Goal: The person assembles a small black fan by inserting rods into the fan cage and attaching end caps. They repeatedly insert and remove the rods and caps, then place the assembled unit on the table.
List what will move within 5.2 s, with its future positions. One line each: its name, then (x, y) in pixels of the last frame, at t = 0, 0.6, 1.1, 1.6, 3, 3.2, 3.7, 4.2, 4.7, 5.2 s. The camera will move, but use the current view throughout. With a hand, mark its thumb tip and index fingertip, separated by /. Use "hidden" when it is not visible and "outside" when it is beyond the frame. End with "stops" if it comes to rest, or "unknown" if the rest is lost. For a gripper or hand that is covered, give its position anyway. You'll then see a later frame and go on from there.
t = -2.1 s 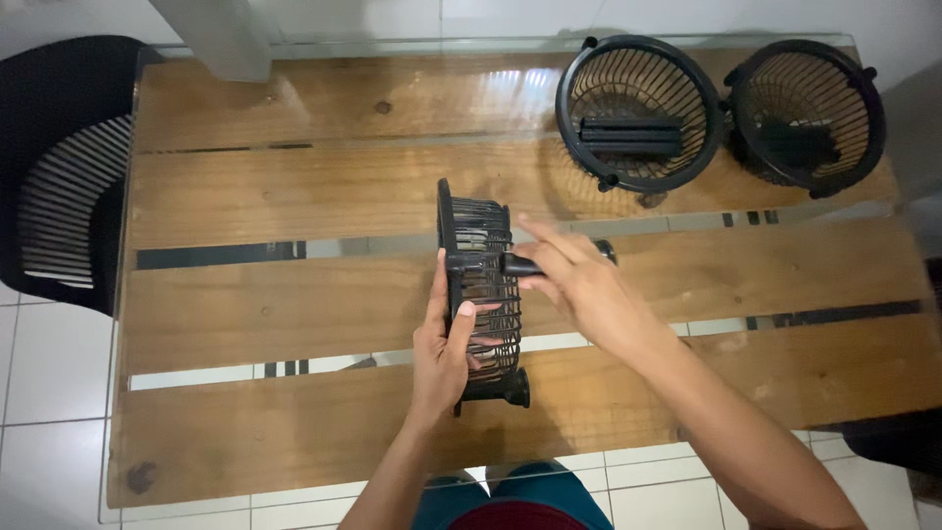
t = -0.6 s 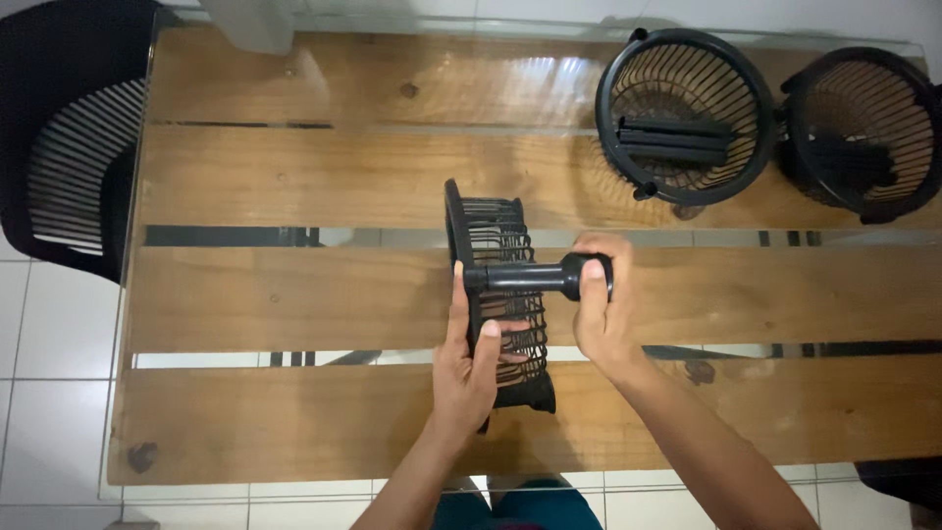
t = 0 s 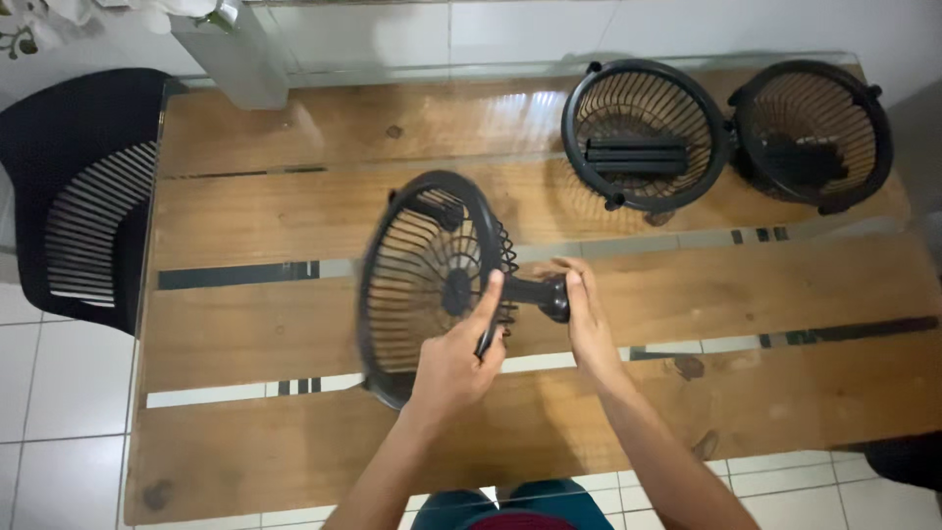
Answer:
round black plastic basket: (437, 289) (458, 295) (457, 282) (455, 282) (475, 296) (474, 293) (481, 293) (473, 299) (465, 316) (465, 322)
left hand: (501, 337)/(494, 276) (503, 379)/(541, 353) (500, 363)/(491, 355) (483, 350)/(478, 358) (386, 250)/(379, 268) (392, 246)/(387, 272) (392, 247)/(387, 269) (382, 282)/(371, 294) (426, 207)/(422, 224) (428, 211)/(424, 232)
right hand: (577, 279)/(558, 273) (548, 358)/(535, 356) (517, 322)/(517, 319) (487, 322)/(495, 337) (364, 332)/(389, 317) (366, 328)/(389, 320) (371, 338)/(389, 324) (397, 369)/(411, 340) (439, 195)/(455, 189) (443, 192)/(452, 209)

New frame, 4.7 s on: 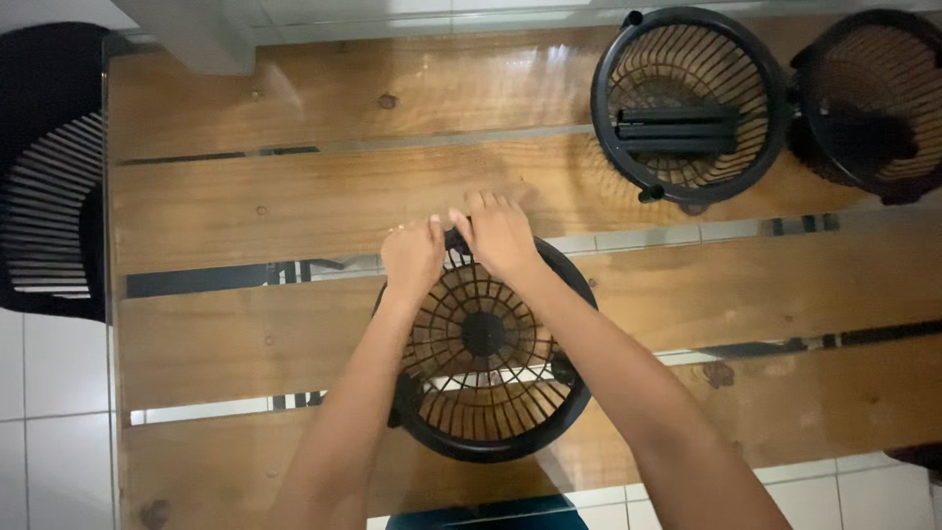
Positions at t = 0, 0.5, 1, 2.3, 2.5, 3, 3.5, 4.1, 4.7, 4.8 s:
black plastic rod: (676, 146) (676, 146) (676, 146) (676, 146) (654, 136) (659, 129) (675, 229) (509, 411) (463, 445) (463, 445)
left hand: (434, 218)/(430, 234) (437, 221)/(433, 244) (444, 215)/(434, 228) (634, 150)/(640, 133) (616, 145)/(623, 130) (632, 127)/(633, 119) (651, 234)/(658, 205) (483, 484)/(460, 438) (425, 471)/(405, 423) (426, 468)/(406, 416)
right hand: (452, 211)/(470, 199) (454, 196)/(464, 212) (470, 200)/(481, 202) (704, 154)/(700, 130) (689, 147)/(685, 130) (695, 133)/(685, 116) (712, 254)/(705, 217) (536, 452)/(532, 413) (486, 485)/(480, 447) (485, 486)/(479, 450)

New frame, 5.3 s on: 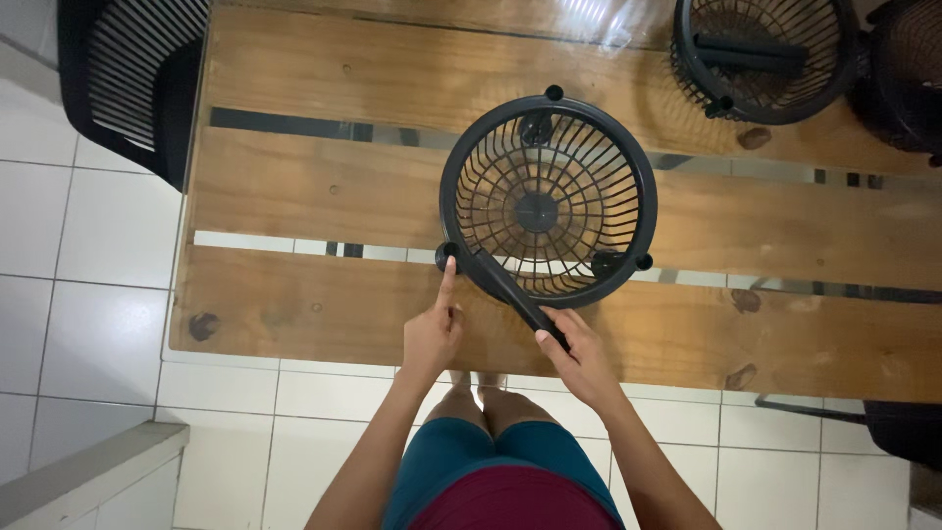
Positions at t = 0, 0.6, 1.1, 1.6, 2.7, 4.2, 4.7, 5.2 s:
round black plastic basket: (546, 205) (546, 205) (558, 198) (570, 187) (559, 200) (573, 197) (583, 197) (591, 207)
black plastic rod: (520, 299) (527, 294) (557, 273) (596, 232) (662, 210) (707, 207) (705, 219) (692, 216)
left hand: (457, 310)/(448, 261) (462, 276)/(443, 249) (472, 245)/(464, 229) (482, 203)/(485, 169) (528, 182)/(550, 149) (560, 216)/(546, 172) (570, 218)/(549, 172) (569, 215)/(549, 170)
right hand: (539, 332)/(539, 309) (545, 326)/(546, 302) (579, 305)/(578, 279) (624, 270)/(622, 242) (701, 249)/(706, 204) (715, 243)/(762, 219) (693, 252)/(764, 247) (686, 242)/(747, 253)

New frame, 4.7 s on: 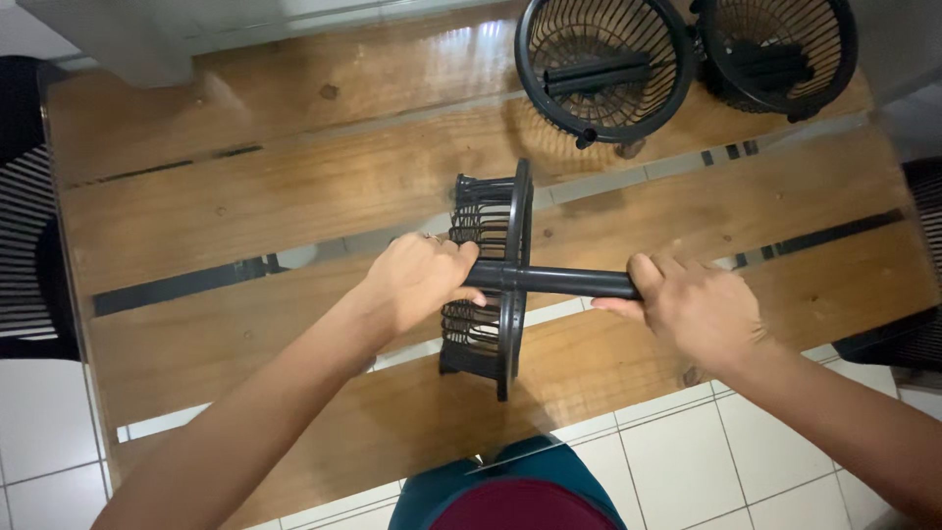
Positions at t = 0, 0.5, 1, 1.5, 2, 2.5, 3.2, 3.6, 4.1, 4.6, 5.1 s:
round black plastic basket: (489, 280) (500, 287) (511, 294) (476, 266) (469, 271) (456, 287) stops
black plastic rod: (596, 283) (583, 283) (542, 272) (393, 336) stops
black plastic rod: (598, 81) (598, 81) (598, 81) (598, 81) (598, 81) (598, 81) (598, 81) (586, 106) (625, 99) (635, 209) (595, 344)
left hand: (483, 305)/(450, 267) (481, 300)/(450, 263) (462, 305)/(429, 279) (399, 323)/(386, 307) (393, 333)/(393, 328) (447, 368)/(433, 371) (578, 127)/(580, 107) (548, 116)/(548, 113) (579, 115)/(585, 96) (583, 232)/(577, 187) (548, 375)/(538, 323)
right hand: (601, 308)/(658, 287) (589, 304)/(647, 294) (565, 282)/(592, 242) (467, 377)/(466, 342) (462, 387)/(457, 350) (623, 315)/(612, 288) (640, 130)/(631, 102) (612, 113)/(605, 99) (655, 117)/(640, 89) (659, 237)/(646, 203) (610, 371)/(609, 336)

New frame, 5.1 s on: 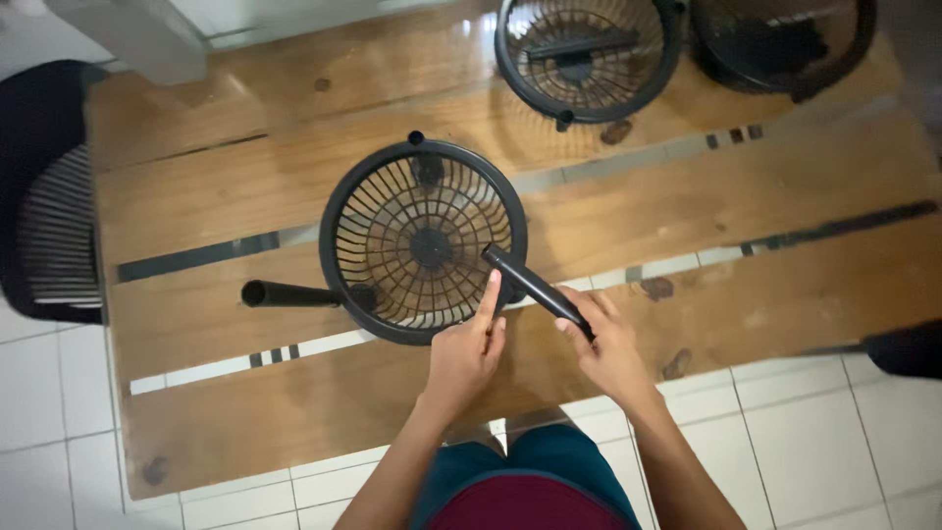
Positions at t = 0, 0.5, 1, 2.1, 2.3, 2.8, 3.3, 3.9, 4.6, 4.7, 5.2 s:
round black plastic basket: (425, 243) (425, 243) (425, 243) (422, 237) (403, 228) (383, 256) (381, 270) (403, 260) stops
black plastic rod: (290, 294) (290, 294) (290, 294) (264, 231) (262, 136) (362, 104) (479, 178) (495, 215) (496, 208) stops
black plastic rod: (537, 290) (537, 345) (570, 351) (573, 325) (556, 319) (514, 332) (520, 337) (502, 263) (494, 248) stops
left hand: (502, 322)/(490, 271) (498, 354)/(497, 304) (522, 331)/(515, 281) (510, 315)/(497, 305) (470, 337)/(455, 321) (384, 336)/(351, 301) (355, 313)/(354, 271) (404, 259)/(389, 205) (402, 253)/(378, 205) (401, 252)/(378, 205) (408, 256)/(377, 207)
right hand: (558, 319)/(560, 287) (547, 370)/(549, 342) (584, 382)/(590, 359) (590, 358)/(593, 332) (576, 353)/(577, 323) (535, 365)/(531, 327) (549, 365)/(548, 326) (550, 286)/(543, 250) (535, 268)/(527, 230) (533, 267)/(525, 229) (515, 267)/(550, 229)

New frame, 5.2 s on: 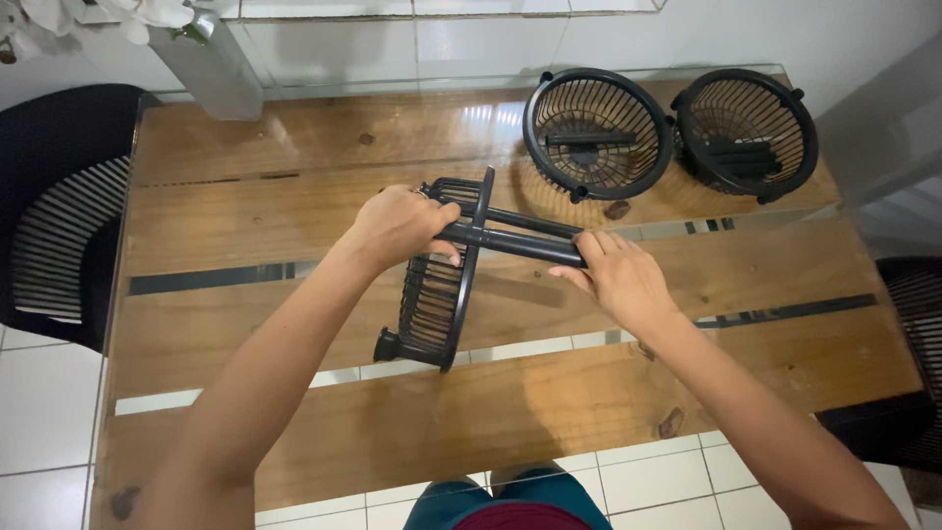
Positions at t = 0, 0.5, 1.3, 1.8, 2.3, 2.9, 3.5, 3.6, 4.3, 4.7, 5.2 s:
round black plastic basket: (442, 274) (442, 274) (443, 277) (443, 278) (442, 279) (433, 279) (412, 266) (409, 265) (427, 257) stops
black plastic rod: (533, 224) (531, 221) (530, 217) (534, 215) (537, 220) (508, 217) (554, 205) (552, 202) (550, 175) stops
black plastic rod: (539, 249) (538, 249) (536, 251) (536, 259) (536, 254) (513, 238) (480, 215) (473, 215) (463, 227) hidden hidden
black plastic rod: (590, 138) (590, 138) (590, 138) (590, 138) (590, 138) (590, 138) (590, 138) (590, 138) (590, 138) (590, 138) (563, 149)
left hand: (457, 264)/(434, 222) (458, 264)/(431, 224) (460, 265)/(430, 231) (459, 263)/(435, 227) (460, 265)/(435, 228) (420, 261)/(416, 212) (354, 247)/(359, 205) (344, 249)/(356, 201) (611, 245)/(610, 224) (567, 173)/(572, 153) (530, 153)/(533, 144)
right hand: (552, 273)/(581, 244) (553, 265)/(592, 251) (547, 268)/(590, 246) (544, 274)/(585, 259) (540, 270)/(580, 258) (543, 256)/(557, 222) (531, 287)/(540, 245) (549, 305)/(557, 263) (652, 215)/(659, 182) (625, 175)/(622, 148) (588, 156)/(582, 143)

